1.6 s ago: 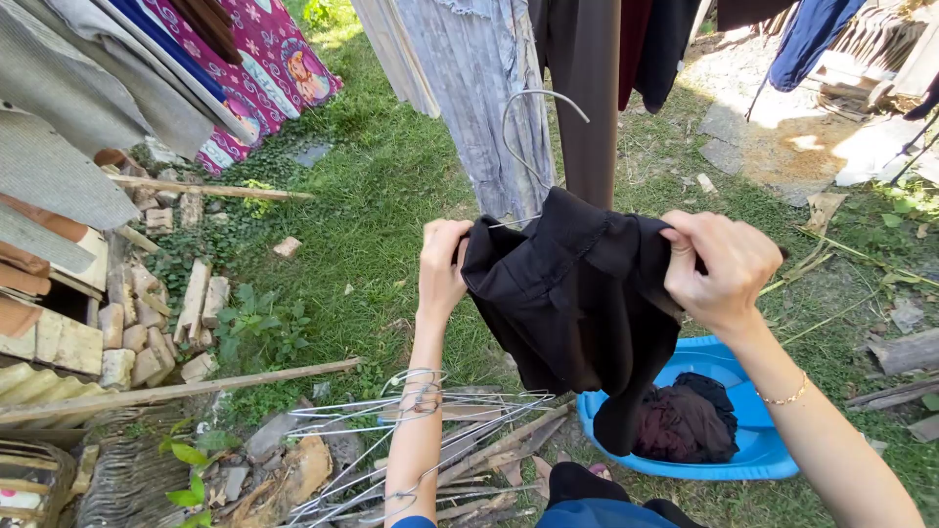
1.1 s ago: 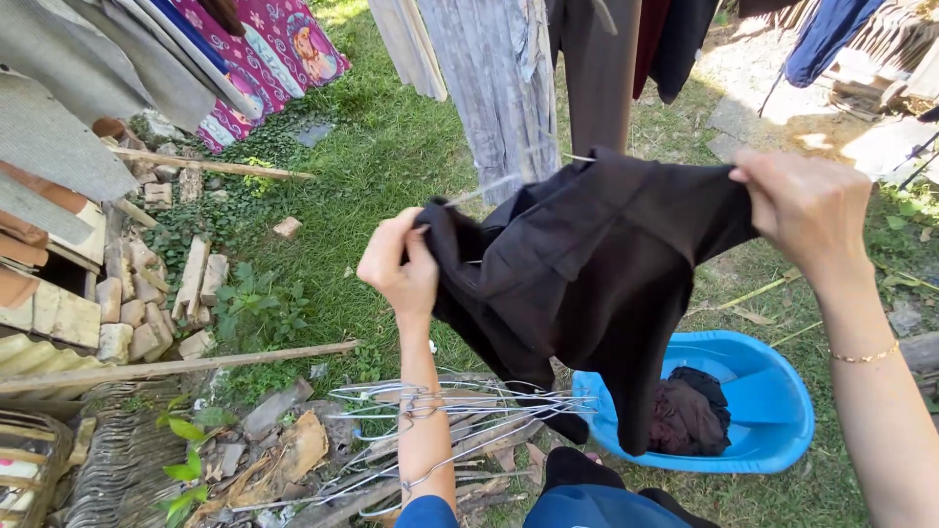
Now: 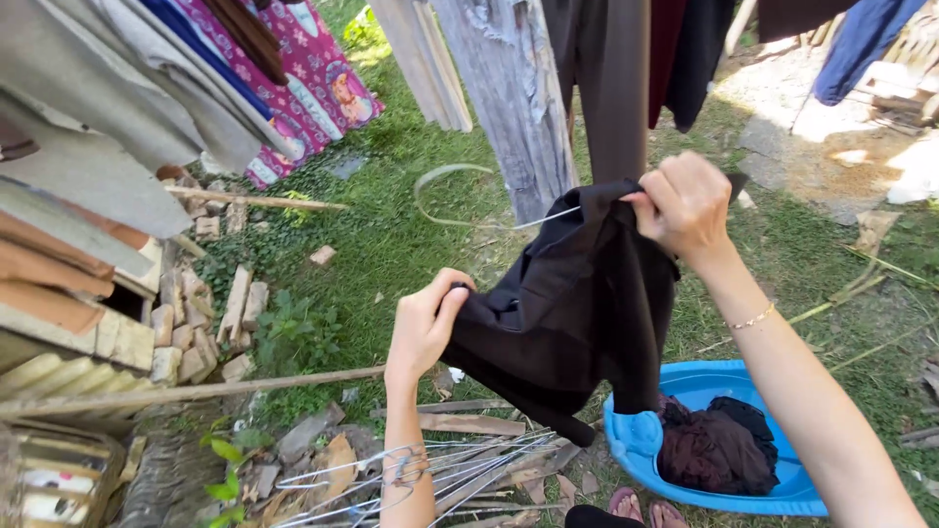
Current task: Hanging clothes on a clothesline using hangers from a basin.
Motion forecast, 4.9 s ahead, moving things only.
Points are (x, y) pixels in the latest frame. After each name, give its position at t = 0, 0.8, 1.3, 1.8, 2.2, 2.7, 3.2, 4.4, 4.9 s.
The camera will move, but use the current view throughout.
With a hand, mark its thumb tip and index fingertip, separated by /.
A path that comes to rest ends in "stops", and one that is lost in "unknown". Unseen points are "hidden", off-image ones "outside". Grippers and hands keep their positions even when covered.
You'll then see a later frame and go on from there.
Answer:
black trousers: (572, 305) (564, 309) (563, 313) (522, 310) (464, 251) (448, 172) (445, 127) (410, 161) (456, 160)
wire hanger: (516, 224) (506, 195) (512, 190) (489, 194) (452, 139) (372, 33) outside outside hidden
bunch of wire hangers: (418, 472) (527, 464) (512, 463) (525, 456) (443, 412) (360, 362) (386, 327) (370, 330) (403, 344)
left hand: (464, 287)/(467, 285) (528, 229)/(534, 229) (558, 216)/(550, 219) (559, 223)/(546, 241) (532, 182)/(519, 201) (431, 148)/(411, 111) (372, 25)/(364, 1) (356, 91)/(350, 67) (410, 117)/(418, 114)
right hand: (620, 185)/(651, 189) (568, 286)/(579, 265) (568, 291)/(576, 257) (574, 285)/(574, 262) (538, 248)/(533, 232) (442, 110)/(451, 108) outside (370, 71)/(375, 16) (455, 171)/(449, 142)

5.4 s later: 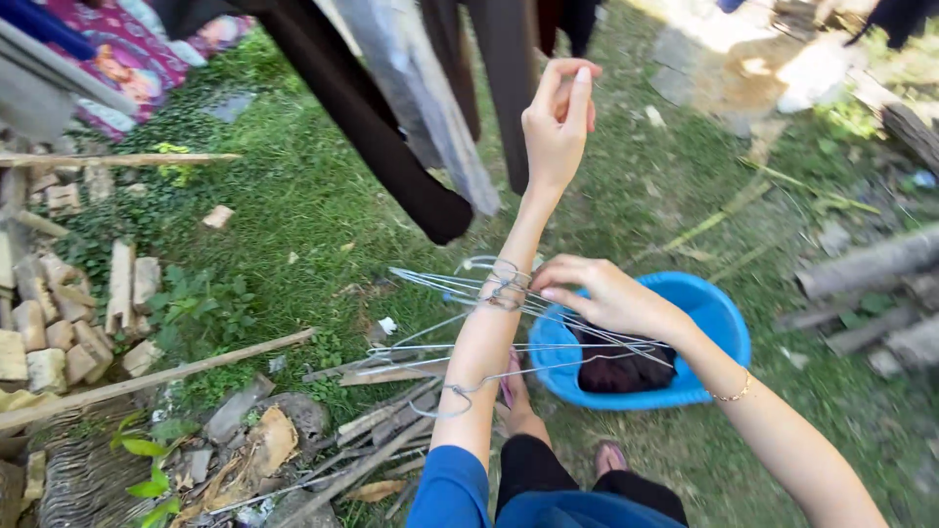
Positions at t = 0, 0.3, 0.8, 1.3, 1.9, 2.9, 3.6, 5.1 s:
bunch of wire hangers: (506, 320) (560, 353) (555, 332) (556, 314) (509, 370) (495, 393) (501, 415) (515, 410)
wire hanger: hidden hidden (712, 291) (733, 308) (750, 224) (638, 272) (612, 303) (601, 295)
maroon garment: (624, 364) (624, 364) (624, 364) (624, 364) (624, 364) (624, 364) (624, 364) (580, 319)
left hand: (588, 75)/(595, 75) (723, 140)/(738, 142) (796, 205)/(808, 216) (842, 275)/(849, 284) (693, 299)/(713, 295) (616, 272)/(622, 280) (584, 301)/(587, 299) (567, 337)/(546, 270)
right hand: (547, 290)/(539, 283) (598, 323)/(600, 320) (649, 290)/(637, 267) (653, 275)/(634, 238) (748, 206)/(746, 192) (629, 294)/(635, 252) (601, 302)/(600, 286) (598, 322)/(586, 296)

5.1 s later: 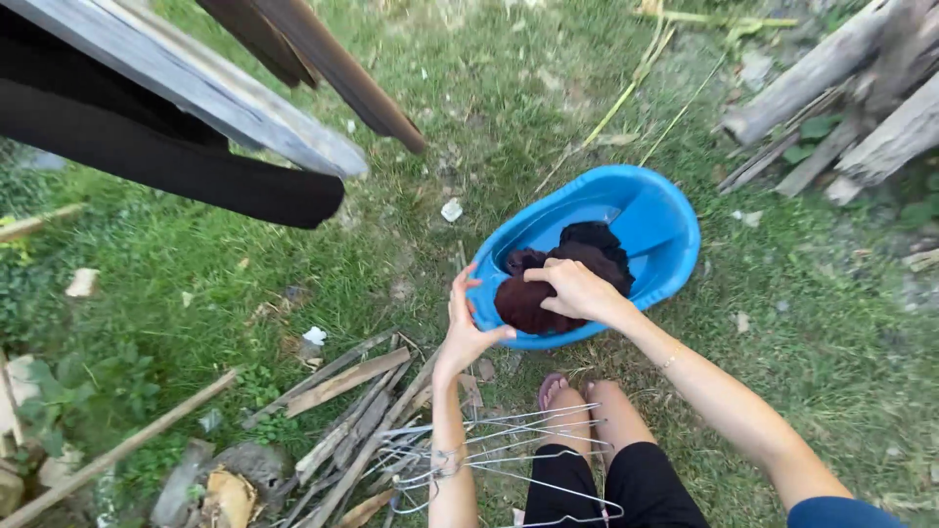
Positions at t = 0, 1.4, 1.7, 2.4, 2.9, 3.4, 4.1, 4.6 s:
bunch of wire hangers: (477, 452) (421, 521) outside (404, 470) (359, 428) (390, 407) (379, 464) (383, 484)
wire hanger: (546, 271) (481, 200) (489, 189) (670, 168) (654, 430) (549, 387) (596, 502) (595, 495)
maroon garment: (531, 304) (374, 392) (364, 411) (301, 306) (276, 231) (359, 161) (370, 231) (325, 251)
left hand: (518, 336)/(469, 263) (418, 279)/(401, 232) (325, 289)/(305, 241) (234, 224)/(240, 195) (242, 132)/(206, 108) (361, 77)/(324, 46) (416, 158)/(395, 115) (389, 179)/(364, 132)
right hand: (552, 305)/(529, 278) (456, 315)/(438, 252) (435, 286)/(416, 286) (539, 196)/(551, 189) (521, 365)/(487, 341) (462, 482)/(428, 461) (556, 486)/(463, 474) (529, 476)/(462, 460)

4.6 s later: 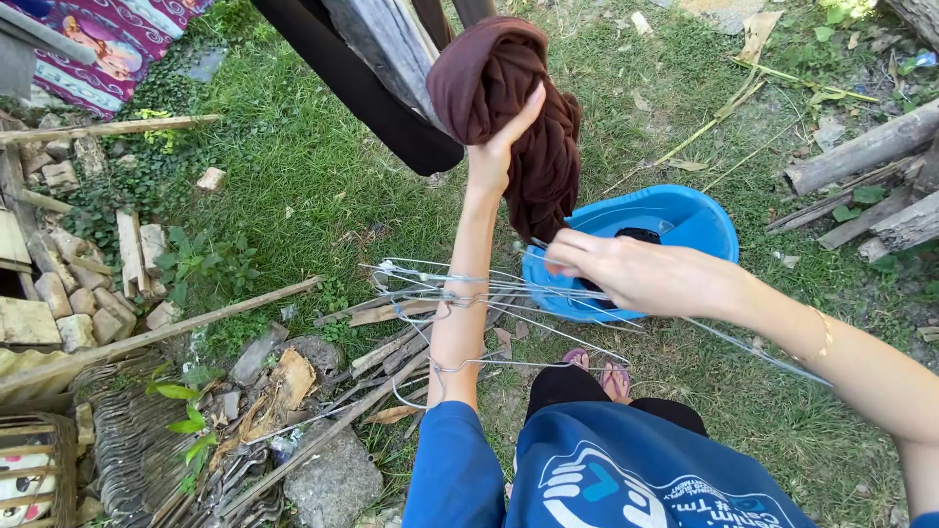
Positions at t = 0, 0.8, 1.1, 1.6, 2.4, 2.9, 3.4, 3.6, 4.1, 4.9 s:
bunch of wire hangers: (477, 305) (476, 310) (479, 316) (491, 304) (455, 322) (454, 320) (447, 326) (479, 329) (519, 327) (473, 324)
wire hanger: (624, 301) (501, 300) hidden hidden hidden hidden hidden hidden hidden hidden
maroon garment: (521, 120) (554, 130) (552, 133) (551, 151) (532, 172) (493, 152) (566, 170) (553, 171) (498, 195) (534, 203)
left hand: (541, 106)/(532, 77) (579, 114)/(570, 85) (580, 110)/(567, 83) (554, 117)/(555, 99) (476, 145)/(467, 131) (369, 154)/(387, 133) (536, 236)/(498, 136) (570, 244)/(531, 141) (558, 198)/(535, 155) (504, 169)/(493, 141)
right hand: (586, 288)/(549, 269) (525, 282)/(465, 268) (526, 294)/(458, 290) (569, 253)/(575, 217) (587, 189)/(603, 154) (598, 143)/(598, 111) (533, 153)/(523, 95) (563, 139)/(508, 107) (473, 215)/(440, 200) (669, 147)/(605, 163)

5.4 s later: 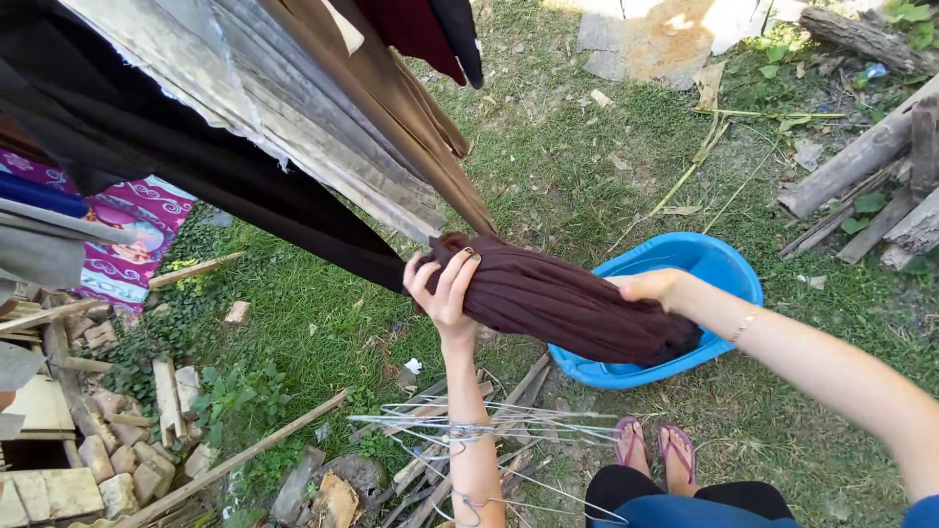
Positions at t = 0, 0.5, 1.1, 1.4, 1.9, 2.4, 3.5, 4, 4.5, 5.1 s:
bunch of wire hangers: (477, 433) (461, 470) (479, 515) (469, 513) (394, 522) outside outside outside outside (474, 475)
maroon garment: (558, 301) (485, 321) (456, 372) (430, 356) (348, 363) (377, 398) (380, 410) (341, 403) (381, 414) (365, 379)
left hand: (481, 276)/(473, 257) (432, 315)/(409, 293) (447, 369)/(454, 357) (449, 362)/(461, 355) (392, 353)/(302, 364) (332, 412)/(309, 402) (401, 397)/(388, 395) (344, 405)/(333, 403) (342, 415)/(342, 411) (348, 374)/(368, 378)
right hand: (611, 268)/(578, 292) (546, 359)/(495, 314) (376, 299)/(359, 301) (357, 303)/(360, 293) (370, 340)/(349, 335) (357, 325)/(380, 363) (341, 379)/(326, 385) (336, 395)/(297, 352) (407, 396)/(417, 440) (405, 391)/(385, 362)

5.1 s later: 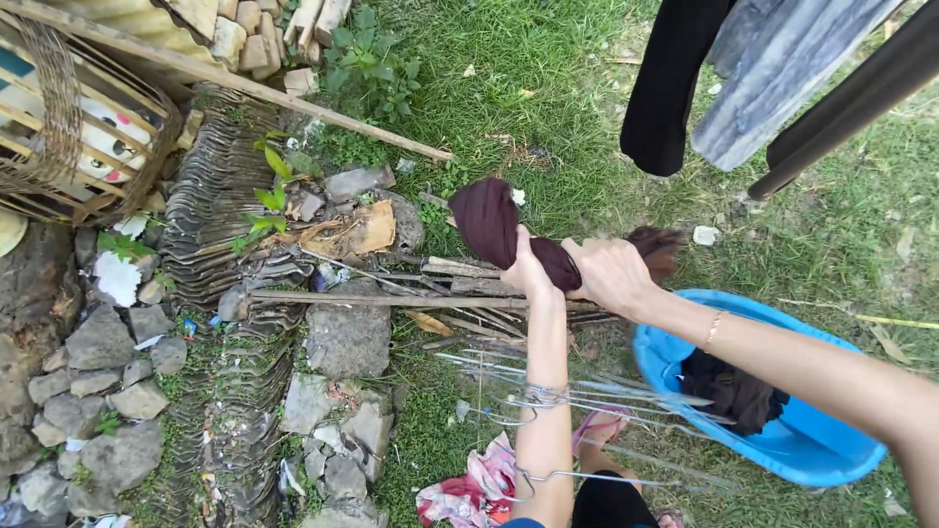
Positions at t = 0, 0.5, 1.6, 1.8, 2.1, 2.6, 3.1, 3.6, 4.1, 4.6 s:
bunch of wire hangers: (558, 408) (532, 433) (473, 436) (443, 433) (438, 456) (447, 442) (491, 448) (460, 455) (452, 466) (422, 465)
maroon garment: (536, 246) (539, 243) (562, 317) (555, 304) (543, 305) (559, 294) (559, 314) (538, 305) (529, 309) (541, 324)
left hand: (521, 225)/(526, 242) (513, 234)/(512, 233) (527, 303)/(529, 297) (502, 282)/(501, 293) (502, 282)/(502, 277) (565, 330)/(556, 295) (537, 330)/(549, 302) (529, 344)/(519, 294) (525, 336)/(517, 285) (522, 380)/(523, 312)
right hand: (569, 295)/(577, 254) (575, 284)/(576, 231) (556, 265)/(537, 309) (580, 298)/(540, 318) (577, 389)/(515, 290) (580, 248)/(541, 249) (532, 240)/(526, 241) (527, 281)/(517, 277) (572, 333)/(523, 242) (557, 234)/(520, 302)

